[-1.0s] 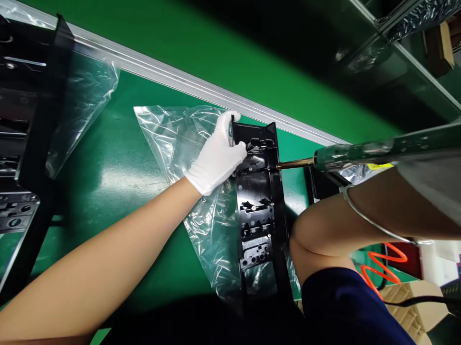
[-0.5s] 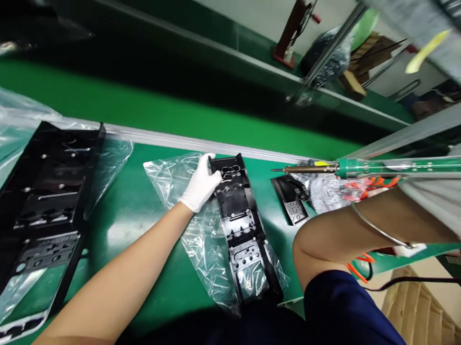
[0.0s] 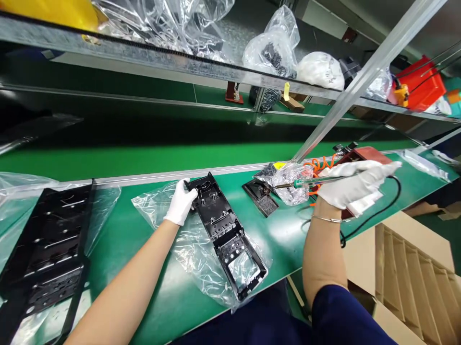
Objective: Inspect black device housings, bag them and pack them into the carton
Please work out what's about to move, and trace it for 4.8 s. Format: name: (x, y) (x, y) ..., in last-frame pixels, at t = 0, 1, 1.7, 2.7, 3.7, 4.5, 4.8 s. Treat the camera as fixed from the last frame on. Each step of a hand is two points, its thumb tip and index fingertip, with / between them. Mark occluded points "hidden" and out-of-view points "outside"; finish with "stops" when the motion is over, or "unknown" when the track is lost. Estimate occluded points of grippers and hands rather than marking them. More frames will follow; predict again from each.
black device housing: (223, 230) (223, 227) (262, 243) (256, 263) (261, 273) (242, 261) (251, 263)
left hand: (198, 191)/(191, 181) (198, 190)/(190, 180) (185, 211)/(166, 194) (154, 275)/(131, 250) (165, 270)/(145, 247) (150, 258)/(134, 244) (151, 253)/(140, 242)

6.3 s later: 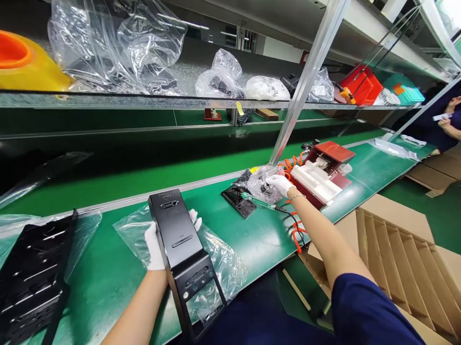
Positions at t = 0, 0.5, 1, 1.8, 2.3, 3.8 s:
black device housing: (184, 254) (194, 259) (193, 261) (194, 262) (197, 262) (175, 267)
left hand: (156, 221)/(177, 209) (163, 220)/(193, 208) (163, 221)/(189, 209) (165, 219)/(195, 208) (164, 220)/(192, 210) (130, 229)/(175, 210)
right hand: (263, 180)/(267, 185) (210, 191)/(215, 188) (181, 209)/(185, 199) (182, 202)/(184, 202) (179, 193)/(191, 179) (198, 223)/(199, 205)

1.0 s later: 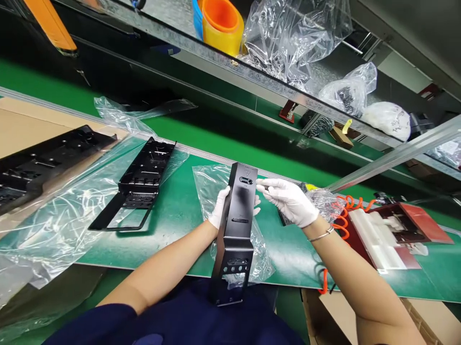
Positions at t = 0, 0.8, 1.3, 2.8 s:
left hand: (230, 187)/(250, 190) (233, 187)/(256, 192) (233, 187)/(254, 192) (218, 181)/(245, 185)
right hand: (266, 191)/(259, 182) (249, 181)/(248, 181) (253, 173)/(260, 166) (263, 208)/(260, 192)

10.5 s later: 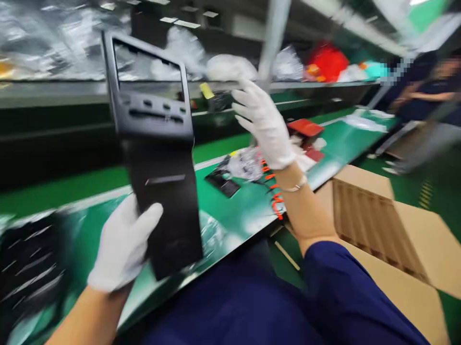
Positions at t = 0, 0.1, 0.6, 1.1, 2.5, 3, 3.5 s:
black device housing: (158, 158) (111, 149) (71, 159) (48, 155) (41, 158) (25, 160) (131, 169)
left hand: (173, 193)/(160, 181) (134, 197)/(135, 199) (117, 203)/(121, 211) (119, 203)/(119, 210) (119, 202)/(113, 209) (119, 205)/(112, 210) (134, 188)/(133, 189)
right hand: (245, 104)/(236, 101) (203, 161)/(202, 153) (157, 216)/(167, 202) (168, 225)/(175, 212) (161, 226)/(175, 208) (157, 226)/(169, 210) (180, 222)/(175, 222)

